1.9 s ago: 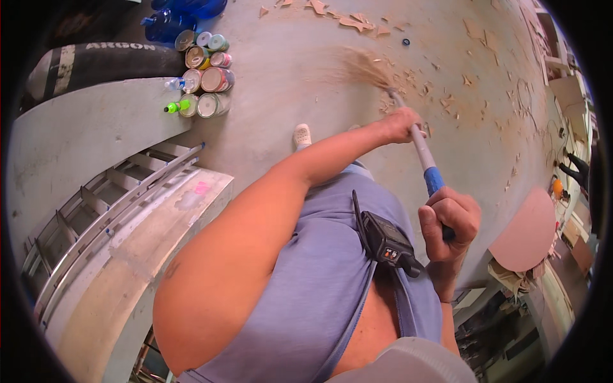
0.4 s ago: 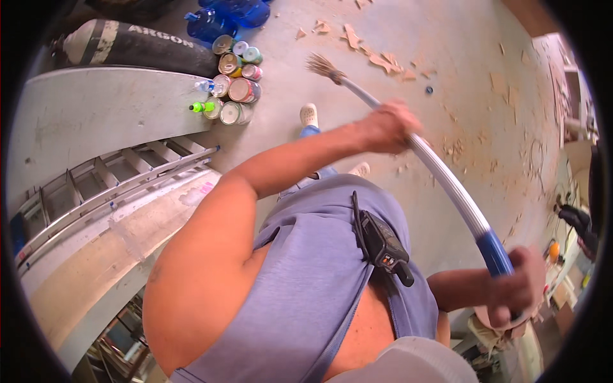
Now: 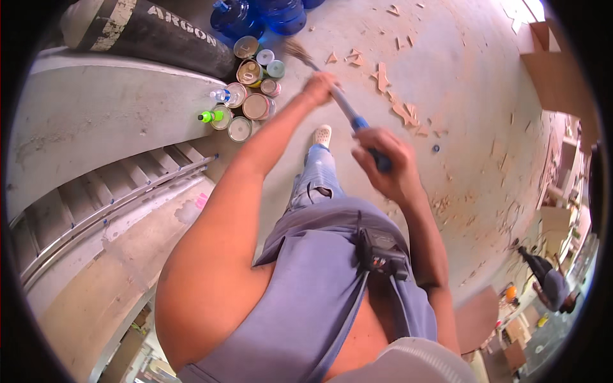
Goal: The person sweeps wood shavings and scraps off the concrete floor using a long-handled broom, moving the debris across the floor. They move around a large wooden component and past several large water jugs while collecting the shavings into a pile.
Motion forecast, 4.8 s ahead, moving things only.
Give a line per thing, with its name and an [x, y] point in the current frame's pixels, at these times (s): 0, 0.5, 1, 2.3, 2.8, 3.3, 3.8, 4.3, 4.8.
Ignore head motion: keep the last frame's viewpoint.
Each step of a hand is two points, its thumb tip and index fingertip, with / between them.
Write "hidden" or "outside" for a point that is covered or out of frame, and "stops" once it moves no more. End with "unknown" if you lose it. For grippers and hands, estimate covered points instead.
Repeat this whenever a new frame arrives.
long-handled broom with blue grip: [337, 96] [353, 21] [376, 38] [420, 89] [445, 135] [494, 166] [468, 151] [502, 203] [495, 203]
left hand: [347, 94]/[343, 91] [359, 32]/[353, 26] [390, 56]/[375, 54] [421, 104]/[397, 94] [439, 155]/[430, 148] [470, 171]/[459, 154] [450, 156]/[445, 149] [475, 184]/[473, 172] [475, 203]/[468, 190]
right hand: [360, 157]/[366, 150] [397, 32]/[398, 36] [437, 109]/[469, 129] [527, 183]/[530, 183] [484, 176]/[499, 189] [538, 312]/[539, 299] [491, 197]/[502, 209] [530, 288]/[528, 284] [514, 246]/[519, 256]

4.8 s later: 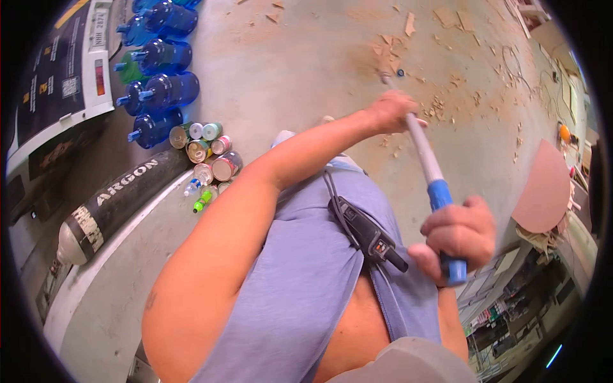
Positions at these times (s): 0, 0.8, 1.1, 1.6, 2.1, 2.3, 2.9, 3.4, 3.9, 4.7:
long-handled broom with blue grip: [419, 137] [182, 34] [126, 15] [136, 4] outside outside outside outside outside outside
left hand: [422, 128]/[405, 119] [231, 29]/[226, 35] [178, 3]/[178, 11] outside/[189, 4] [257, 4]/[253, 6] outside [274, 11]/[271, 14] [225, 2]/[219, 2] [306, 10]/[301, 14] outside
right hand: [404, 248]/[433, 247] [123, 72]/[128, 54] unknown

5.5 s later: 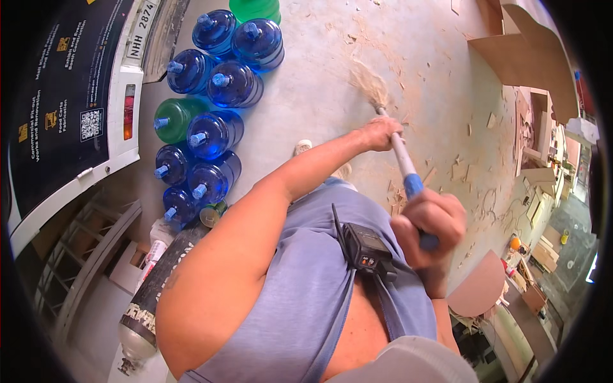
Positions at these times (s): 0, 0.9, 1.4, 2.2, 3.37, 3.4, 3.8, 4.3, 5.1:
long-handled broom with blue grip: [397, 144] [479, 76] [392, 6] outside outside outside outside outside hidden
left hand: [402, 141]/[395, 137] [454, 85]/[442, 78] [391, 30]/[382, 24] outside outside outside outside outside outside
right hand: [393, 218]/[415, 232] [541, 118]/[547, 129] [431, 14]/[444, 23] outside outside outside unknown

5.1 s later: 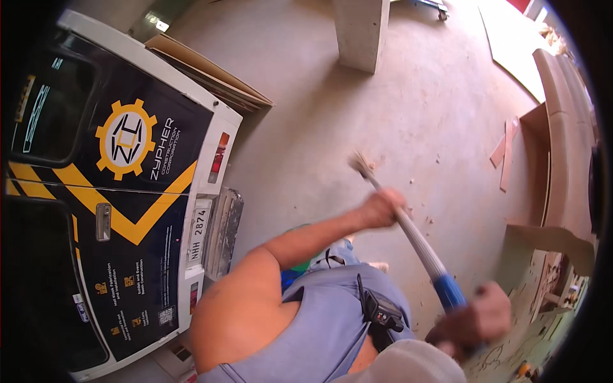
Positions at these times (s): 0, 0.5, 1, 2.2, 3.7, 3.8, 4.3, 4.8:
long-handled broom with blue grip: [407, 225] [413, 230] [436, 232] [482, 269] [488, 137] [480, 136] [472, 120] [471, 129]
left hand: [405, 215]/[392, 209] [415, 235]/[411, 230] [428, 222]/[416, 213] [417, 235]/[421, 221] [358, 99]/[352, 101] [340, 93]/[336, 97] [301, 103]/[297, 107] [328, 85]/[323, 89]
right hand: [424, 319]/[447, 320] [399, 263]/[411, 268] [447, 331]/[458, 334] unknown

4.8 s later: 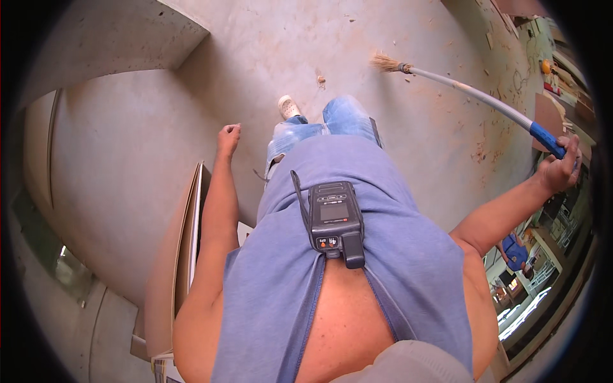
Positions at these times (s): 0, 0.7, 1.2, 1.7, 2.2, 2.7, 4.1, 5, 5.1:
long-handled broom with blue grip: [469, 90] [469, 103] [342, 119] [461, 144] [448, 94] [454, 103] [478, 134] [508, 162] [504, 157]
left hand: [239, 123]/[239, 128] [295, 97]/[281, 82] [336, 108]/[328, 102] [442, 135]/[426, 123] [427, 91]/[419, 84] [412, 80]/[406, 75] [435, 113]/[432, 103] [486, 147]/[485, 139] [477, 143]/[477, 137]

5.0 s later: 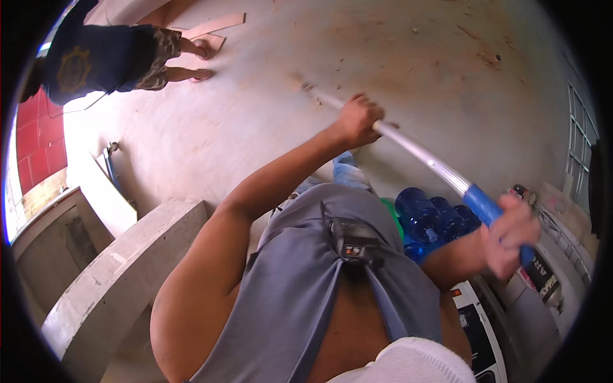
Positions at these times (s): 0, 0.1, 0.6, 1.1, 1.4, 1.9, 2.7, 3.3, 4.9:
long-handled broom with blue grip: [402, 140] [388, 142] [426, 92] [249, 97] [297, 24] outside outside outside outside
left hand: [387, 129]/[373, 123] [370, 139]/[360, 135] [424, 86]/[413, 80] [257, 98]/[251, 102] [321, 42]/[317, 41] [250, 8]/[240, 14] outside outside outside
right hand: [497, 238]/[503, 232] [504, 183]/[503, 179] [453, 200]/[471, 199] [288, 88]/[288, 83] [269, 17]/[270, 8] outside outside outside outside

